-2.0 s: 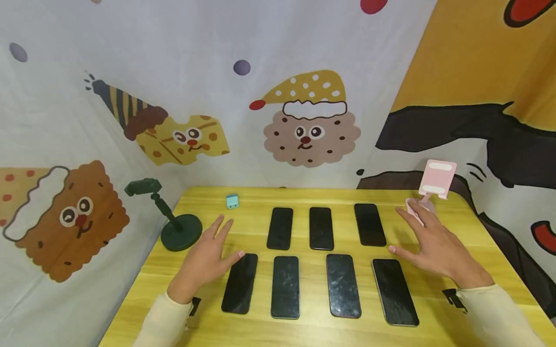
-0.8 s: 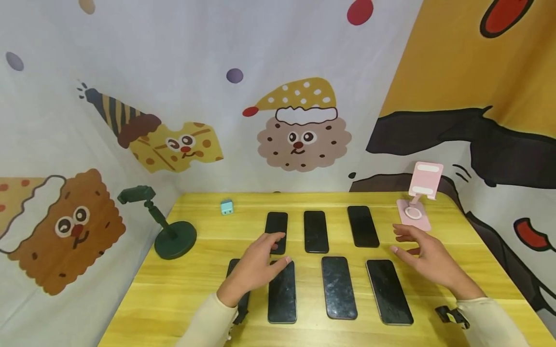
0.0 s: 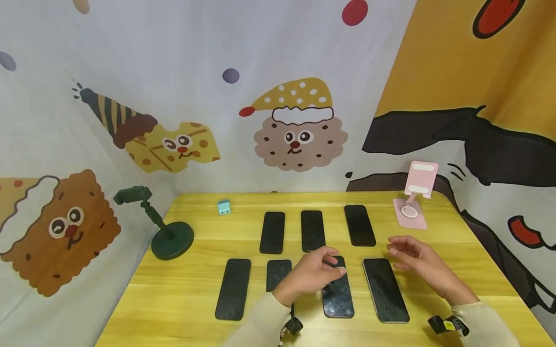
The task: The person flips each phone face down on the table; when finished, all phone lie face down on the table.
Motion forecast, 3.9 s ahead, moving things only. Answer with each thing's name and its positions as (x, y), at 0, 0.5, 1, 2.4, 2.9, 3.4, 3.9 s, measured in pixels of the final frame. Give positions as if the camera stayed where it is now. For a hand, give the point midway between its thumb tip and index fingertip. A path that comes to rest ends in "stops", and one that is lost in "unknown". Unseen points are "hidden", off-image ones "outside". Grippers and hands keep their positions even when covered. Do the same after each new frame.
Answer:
white phone: (386, 289) (386, 289) (385, 291) (393, 284) (399, 280) (393, 274) (393, 275)
left hand: (345, 263) (364, 271) (379, 279) (394, 277) (392, 275) (381, 263) (380, 265)
right hand: (392, 245) (395, 261) (396, 270) (392, 268) (407, 265) (405, 257) (403, 259)

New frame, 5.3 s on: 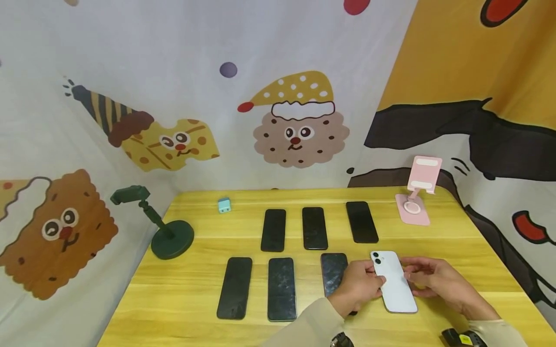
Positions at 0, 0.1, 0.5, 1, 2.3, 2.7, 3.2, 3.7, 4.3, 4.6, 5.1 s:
pink phone: (338, 282) (338, 282) (338, 282) (338, 282) (338, 284) (337, 283) (339, 281) (348, 278) (355, 282) (358, 283) (352, 278)
left hand: (386, 274) (385, 273) (383, 272) (354, 268) (330, 269) (327, 266) (334, 266) (347, 264) (356, 268) (355, 270) (343, 270)
right hand: (407, 270) (407, 271) (406, 263) (378, 258) (348, 268) (349, 268) (348, 268) (349, 265) (353, 265) (360, 267) (361, 264)

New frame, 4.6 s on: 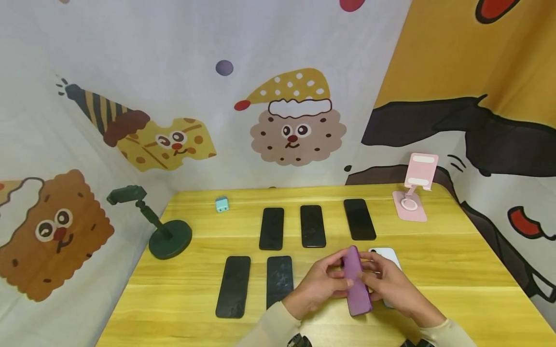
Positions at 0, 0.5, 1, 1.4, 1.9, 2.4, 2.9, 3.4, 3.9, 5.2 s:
pink phone: (356, 280) (350, 275) (341, 273) (335, 275) (334, 279) stops
left hand: (353, 267) (341, 268) (331, 265) (325, 267) (323, 269) (324, 271) (324, 273) (311, 265) (286, 264) (271, 263)
right hand: (358, 264) (359, 262) (351, 259) (346, 262) (345, 266) (345, 270) (343, 267) (319, 262) (297, 263) (292, 270)

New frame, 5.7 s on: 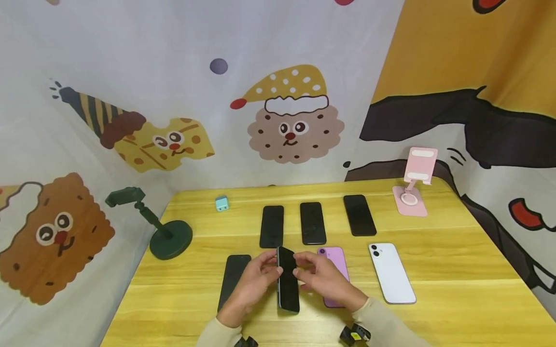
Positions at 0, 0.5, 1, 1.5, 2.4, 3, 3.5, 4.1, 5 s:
left hand: (282, 260) (294, 261) (297, 269) (289, 267) (278, 265) (276, 266) (275, 266) (267, 262) (228, 263)
right hand: (294, 265) (293, 260) (296, 262) (297, 261) (296, 264) (295, 270) (296, 272) (286, 264) (254, 270)

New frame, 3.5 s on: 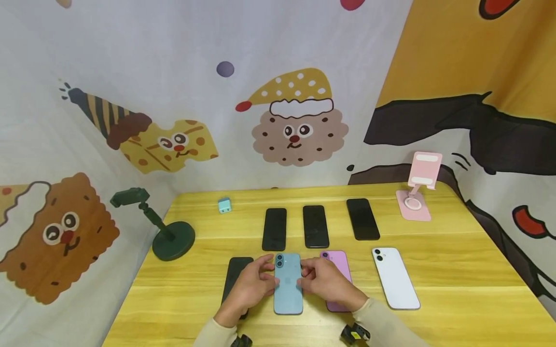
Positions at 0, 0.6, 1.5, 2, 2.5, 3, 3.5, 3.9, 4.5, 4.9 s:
black phone: (236, 287) (236, 287) (236, 287) (236, 288) (236, 287) (239, 285) (243, 284) (254, 285) (258, 284) (257, 280)
left hand: (278, 270) (270, 265) (231, 266) (229, 266) (226, 265) (232, 268) (240, 262) (252, 267) (254, 273) (250, 270)
right hand: (299, 275) (289, 267) (257, 273) (250, 276) (251, 277) (252, 277) (254, 268) (253, 266) (261, 267) (263, 261)

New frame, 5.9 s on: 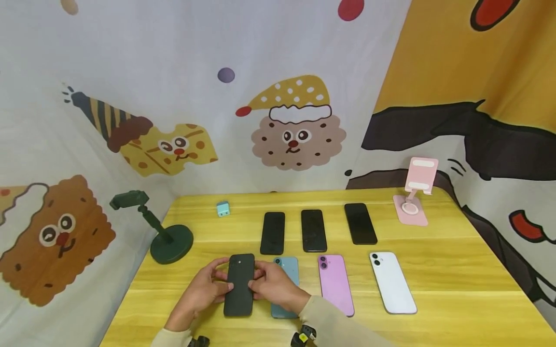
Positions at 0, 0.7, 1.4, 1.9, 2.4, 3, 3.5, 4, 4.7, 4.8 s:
left hand: (232, 273) (228, 276) (234, 267) (255, 248) (290, 234) (323, 222) (351, 221) (351, 215) stops
right hand: (246, 276) (244, 279) (253, 274) (271, 262) (309, 241) (345, 214) (365, 205) (372, 210) (369, 214) (368, 215)

